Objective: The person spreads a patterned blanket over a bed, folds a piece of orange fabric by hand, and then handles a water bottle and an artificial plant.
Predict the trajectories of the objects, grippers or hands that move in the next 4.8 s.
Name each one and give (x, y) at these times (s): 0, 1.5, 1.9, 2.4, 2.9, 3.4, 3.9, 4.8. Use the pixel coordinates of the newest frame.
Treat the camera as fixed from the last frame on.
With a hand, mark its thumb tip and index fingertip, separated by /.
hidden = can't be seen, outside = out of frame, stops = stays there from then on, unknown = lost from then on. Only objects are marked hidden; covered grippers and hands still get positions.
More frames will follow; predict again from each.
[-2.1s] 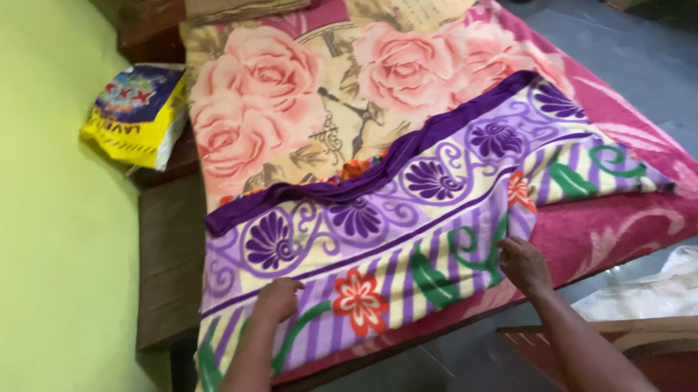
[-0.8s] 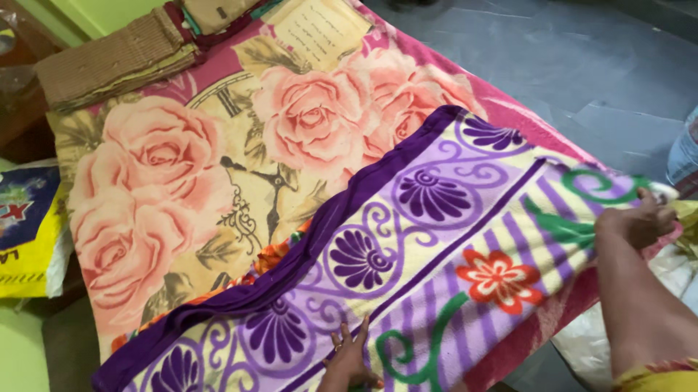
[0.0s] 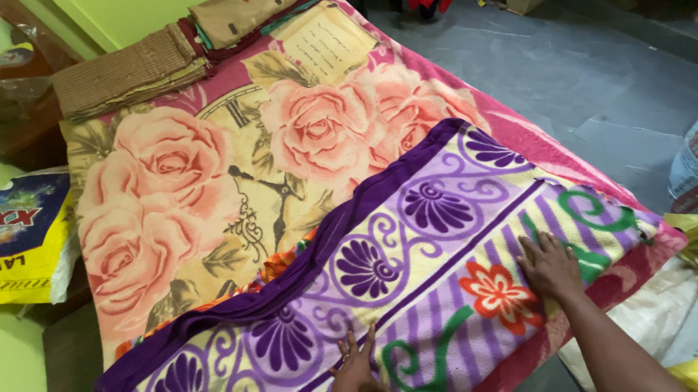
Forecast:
purple patterned blanket: (365, 305) (354, 312) (364, 307) (353, 306) (395, 280) (416, 263) (413, 263) (416, 272)
left hand: outside/(372, 324) (143, 356)/(165, 334) (176, 329)/(165, 317) (309, 324)/(307, 305) (364, 263)/(354, 244) (515, 297)/(525, 257) (498, 275)/(493, 238) (515, 311)/(522, 267)
right hand: (519, 257)/(523, 236) (286, 299)/(288, 282) (341, 283)/(345, 266) (434, 294)/(443, 271) (554, 210)/(569, 191) (584, 192)/(608, 194) (567, 160)/(572, 164) (571, 208)/(590, 184)

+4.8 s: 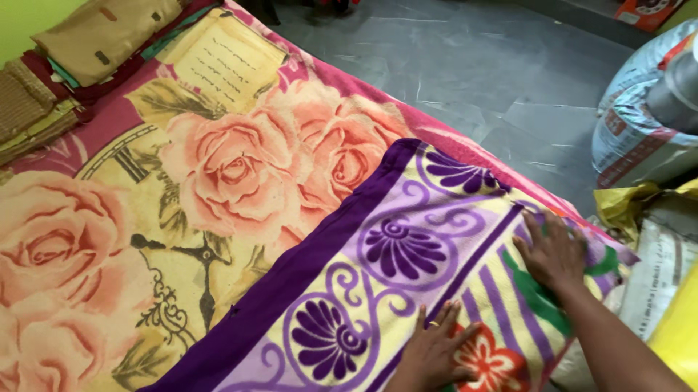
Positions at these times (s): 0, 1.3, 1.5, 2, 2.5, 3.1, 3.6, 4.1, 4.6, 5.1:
purple patterned blanket: (365, 346) outside outside (355, 390) outside outside outside outside outside outside
left hand: (479, 380)/(478, 323) outside outside outside outside outside outside outside outside outside
right hand: (515, 239)/(529, 210) outside (565, 349)/(579, 329) (572, 299)/(611, 283) (560, 316)/(587, 292) outside/(482, 370) outside outside/(430, 384) outside outside

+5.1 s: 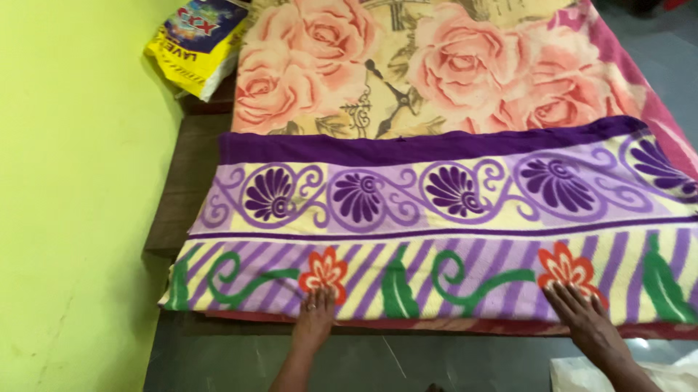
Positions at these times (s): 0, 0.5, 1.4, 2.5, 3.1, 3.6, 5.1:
purple patterned blanket: (436, 223) (435, 223) (433, 225) (470, 165) stops
left hand: (327, 310)/(330, 286) (244, 292)/(232, 288) (270, 299)/(264, 278) (677, 202)/(677, 155) outside outside outside
right hand: (579, 316)/(544, 279) (476, 288)/(474, 258) (526, 327)/(522, 291) outside outside outside outside

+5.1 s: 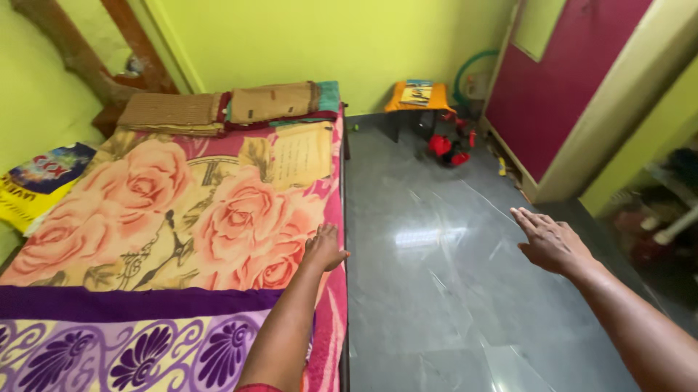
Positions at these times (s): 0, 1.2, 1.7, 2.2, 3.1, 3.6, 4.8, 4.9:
bed with pink rose-print cover: (180, 245) (180, 245) (180, 245) (180, 245) (180, 245) (232, 170) (228, 177) (229, 179)
left hand: (347, 255)/(332, 224) (320, 130)/(312, 124) (289, 143)/(286, 142) (288, 144)/(287, 143) (337, 176)/(337, 176) (337, 186)/(319, 194) (335, 193)/(322, 200) (335, 193)/(323, 201)
right hand: (521, 245)/(514, 209) (427, 93)/(417, 76) (374, 84)/(358, 77) (349, 82)/(337, 78) (339, 129)/(333, 130) (335, 154)/(324, 149) (329, 151)/(321, 148) (329, 152)/(321, 149)

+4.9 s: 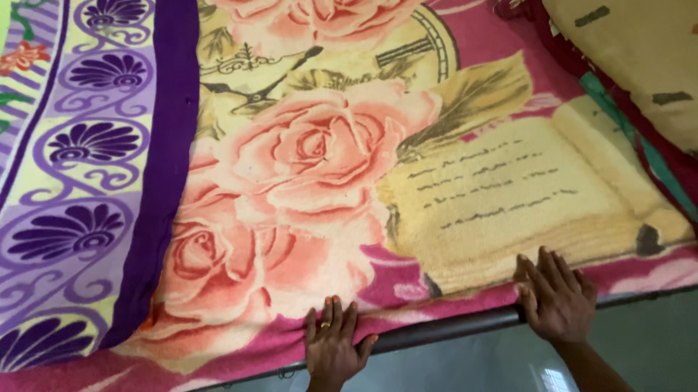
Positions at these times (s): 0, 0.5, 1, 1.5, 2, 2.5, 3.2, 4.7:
bed with pink rose-print cover: (281, 94) (272, 119) (268, 133) (269, 139) (265, 125) (263, 110) (261, 106) (269, 94)
left hand: (374, 333)/(351, 303) (373, 334)/(352, 305) (372, 336)/(350, 308) (372, 335)/(351, 308) (371, 337)/(350, 307) (370, 336)/(350, 305) (372, 337)/(349, 304) outside
right hand: (523, 283)/(525, 253) (520, 288)/(522, 259) (522, 292)/(520, 262) (521, 291)/(520, 261) (519, 292)/(521, 263) (519, 291)/(519, 259) (518, 291)/(519, 257) (458, 359)/(448, 341)

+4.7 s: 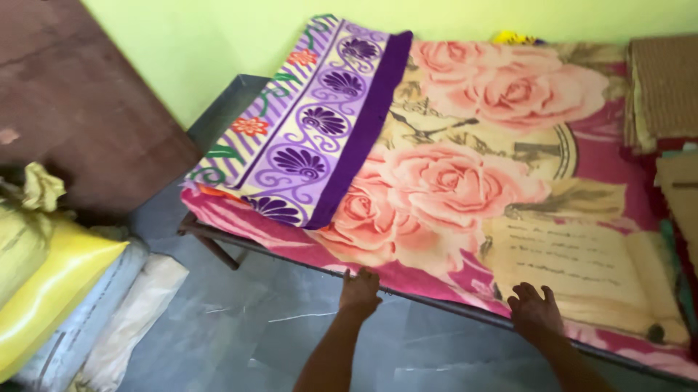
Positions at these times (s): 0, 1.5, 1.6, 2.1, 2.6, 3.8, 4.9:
left hand: (380, 302)/(375, 277) (113, 297)/(104, 255) (111, 293)/(103, 253) (162, 234)/(161, 200) (154, 169)/(154, 143) (206, 129)/(215, 106) (481, 172)/(510, 139)
right hand: (516, 311)/(514, 302) (304, 261)/(301, 229) (298, 256)/(296, 223) (330, 218)/(332, 188) (286, 160)/(289, 134) (338, 188)/(355, 163) (629, 311)/(675, 277)

